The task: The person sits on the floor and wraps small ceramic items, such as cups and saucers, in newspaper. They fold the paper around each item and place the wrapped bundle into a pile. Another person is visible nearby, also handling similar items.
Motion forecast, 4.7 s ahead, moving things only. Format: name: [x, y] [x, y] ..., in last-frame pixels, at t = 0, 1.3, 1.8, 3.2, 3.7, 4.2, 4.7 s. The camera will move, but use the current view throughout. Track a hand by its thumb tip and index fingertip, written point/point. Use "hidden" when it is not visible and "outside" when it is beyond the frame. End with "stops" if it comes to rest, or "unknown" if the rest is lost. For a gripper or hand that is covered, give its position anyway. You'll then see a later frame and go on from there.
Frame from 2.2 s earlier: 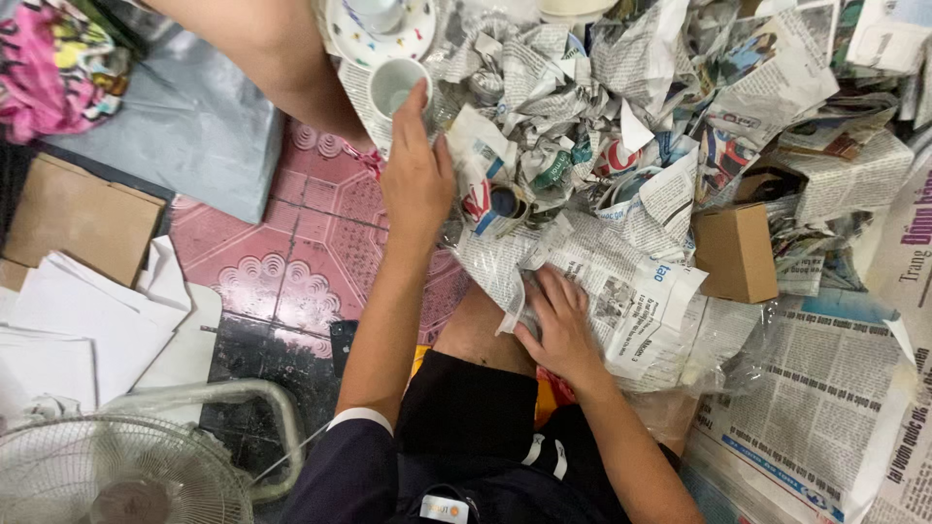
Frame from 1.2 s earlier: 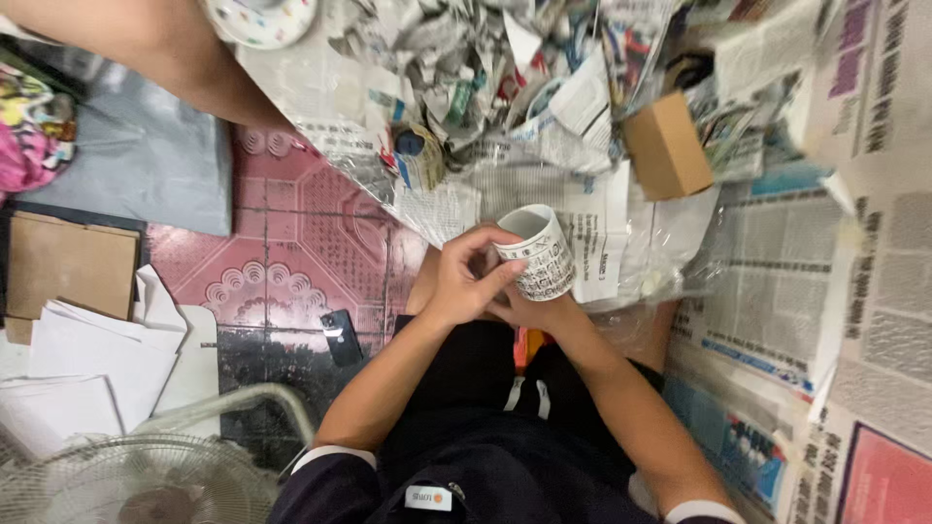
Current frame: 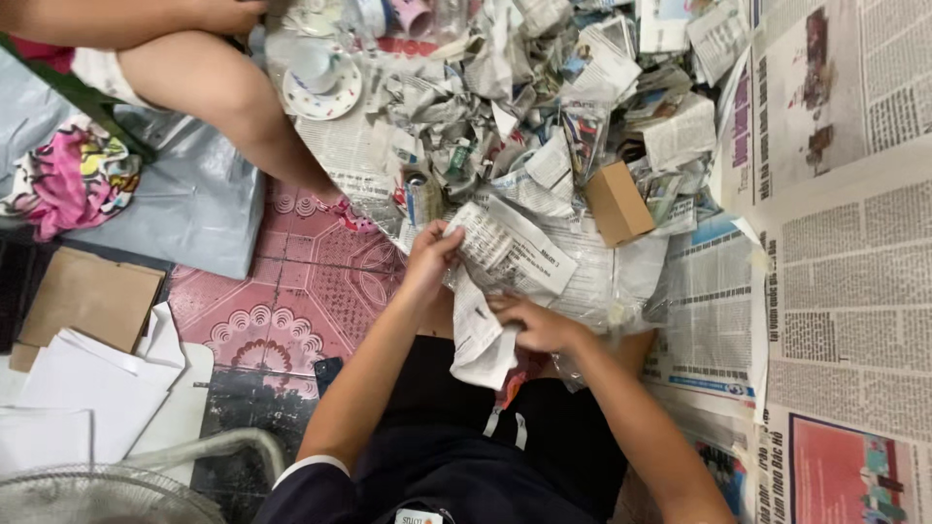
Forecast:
white patterned ceramic mug: [479, 237] [487, 232] [495, 237] [494, 231] [505, 239] [510, 249] [513, 253]
newspaper sheet with blue headline: [502, 291] [507, 307] [494, 306] [488, 307] [486, 304] [505, 309] [503, 316]
left hand: [460, 228]/[453, 233] [467, 224]/[466, 230] [477, 231]/[477, 238] [502, 304]/[481, 260] [493, 272]/[476, 262] [495, 230]/[476, 222] [512, 241]/[509, 221]
right hand: [509, 337]/[481, 332] [475, 318]/[466, 285] [443, 327]/[458, 276] [494, 258]/[511, 199] [512, 273]/[508, 219] [502, 268]/[510, 225] [502, 276]/[510, 228]

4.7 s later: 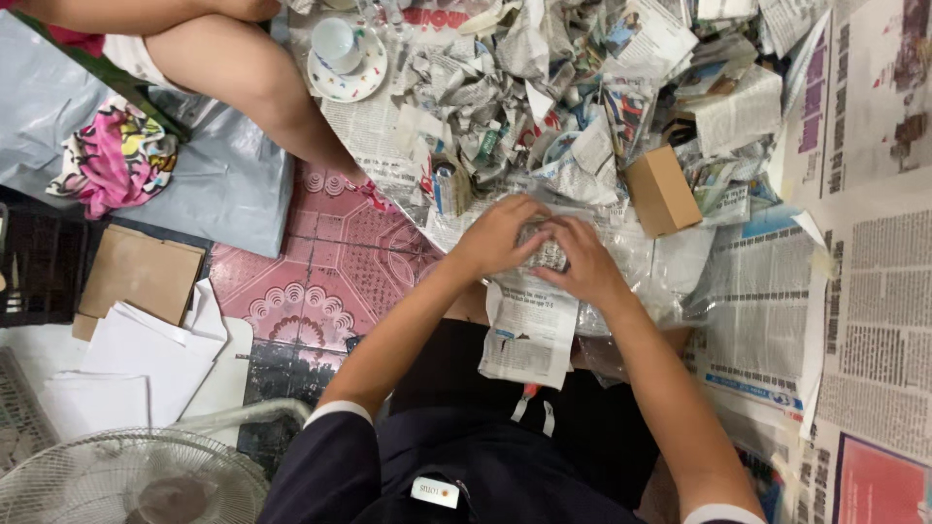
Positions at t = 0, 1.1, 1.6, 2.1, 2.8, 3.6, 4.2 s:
newspaper sheet with blue headline: [530, 313] [532, 309] [512, 307] [514, 304] [528, 295] [544, 272] [533, 258]
left hand: [542, 235]/[540, 213] [535, 258]/[542, 208] [531, 277]/[545, 216] [528, 273]/[541, 218] [517, 253]/[536, 206] [511, 259]/[538, 217] [500, 291]/[535, 245]
right hand: [531, 271]/[541, 220] [536, 260]/[535, 218] [533, 272]/[553, 209] [530, 272]/[546, 220] [543, 263]/[543, 223] [548, 244]/[551, 238] [542, 259]/[555, 214]

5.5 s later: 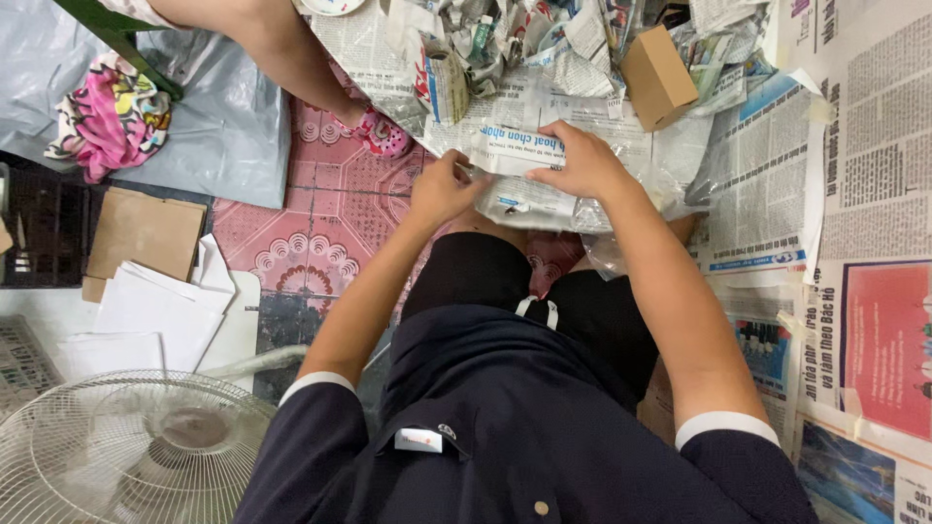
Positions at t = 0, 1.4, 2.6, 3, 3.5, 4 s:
newspaper sheet with blue headline: [521, 167] [543, 185] [531, 192] [529, 191] [530, 197] [532, 199]
left hand: [483, 187]/[463, 169] [509, 185]/[537, 137] [509, 206]/[534, 159] [507, 214]/[527, 160] [505, 219]/[519, 166] [513, 223]/[514, 171]
right hand: [532, 181]/[545, 137] [530, 194]/[544, 148] [526, 218]/[536, 185] [526, 218]/[534, 194] [527, 217]/[529, 202] [544, 222]/[542, 205]

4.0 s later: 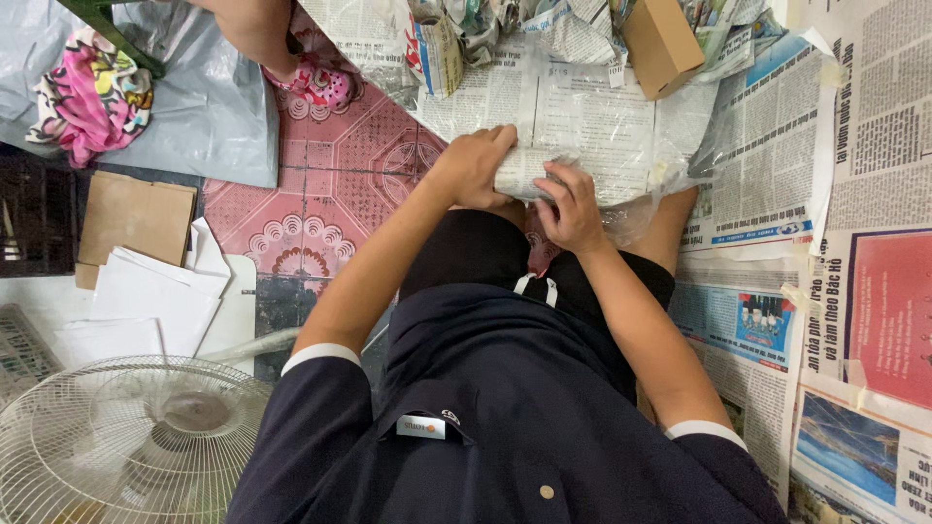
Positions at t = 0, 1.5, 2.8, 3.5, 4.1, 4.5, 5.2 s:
newspaper sheet with blue headline: [527, 173] [441, 258] [478, 269] [454, 264] [456, 268] [455, 268] [460, 275]
left hand: [508, 199]/[509, 144] [431, 275]/[402, 224] [470, 262]/[463, 255] [472, 291]/[461, 275] [469, 294]/[460, 281] [469, 293]/[456, 277] [472, 310]/[463, 276]
right hand: [540, 197]/[538, 179] [489, 267]/[471, 211] [503, 227]/[460, 245] [475, 222]/[438, 244] [478, 228]/[440, 251] stops

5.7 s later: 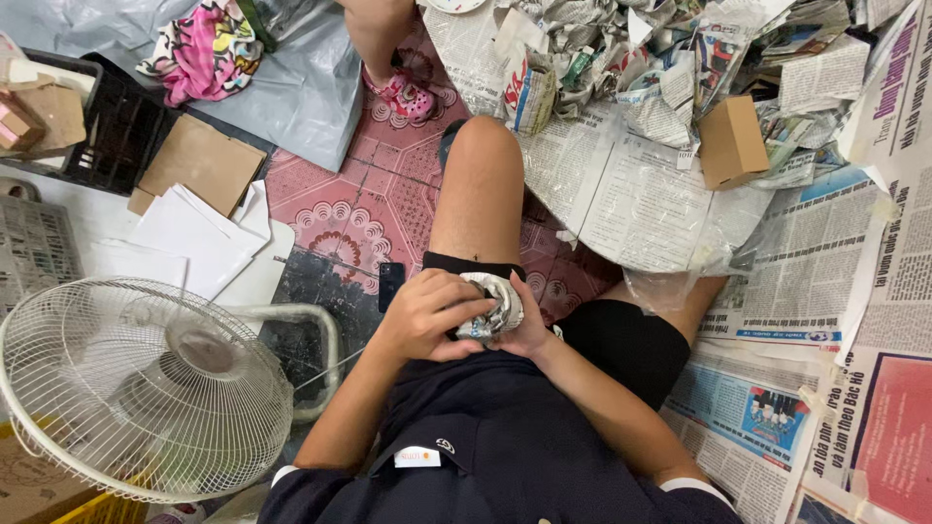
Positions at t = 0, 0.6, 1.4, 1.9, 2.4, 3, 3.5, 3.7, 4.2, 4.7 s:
newspaper sheet with blue headline: [488, 306] [488, 299] [507, 280] [506, 297] [516, 268] [490, 125] [467, 54] [465, 48] [482, 28] [482, 28]
left hand: [482, 341]/[489, 302] [476, 341]/[483, 325] [498, 329]/[492, 266] [521, 337]/[511, 256] [520, 302]/[509, 228] [512, 120]/[493, 61] [494, 52]/outside [492, 50]/outside [635, 139]/[662, 100] [661, 201]/[707, 175]
right hand: [514, 272]/[467, 287] [514, 268]/[465, 283] [538, 257]/[495, 256] [535, 267]/[491, 270] [572, 267]/[529, 243] [562, 223]/[545, 203] [549, 222]/[531, 213] [543, 226]/[525, 218] [654, 199]/[649, 184] [734, 122]/[775, 102]

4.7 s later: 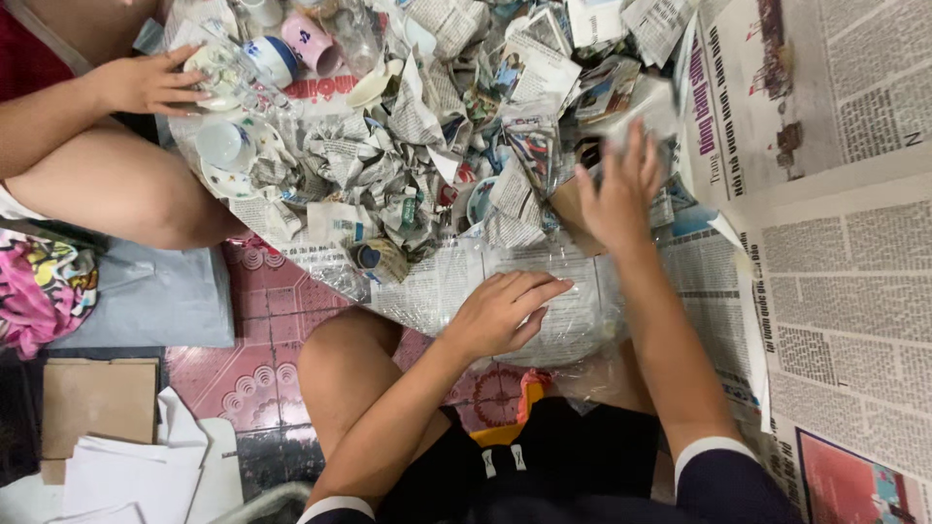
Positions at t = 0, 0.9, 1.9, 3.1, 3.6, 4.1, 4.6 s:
newspaper sheet with text and photo: [641, 119] [519, 376] [472, 395] [565, 444] [540, 368] [531, 383] [537, 327]
left hand: [536, 314]/[565, 284] [477, 389]/[471, 388] [428, 418]/[405, 398] [445, 384]/[412, 366] [442, 357]/[419, 340] [480, 375]/[461, 332] [399, 375]/[385, 370]
right hand: [580, 169]/[610, 134] [539, 397]/[539, 369] [545, 360]/[532, 344] [668, 406]/[654, 394] [630, 370]/[613, 350] [605, 367]/[576, 362] [671, 368]/[659, 330]

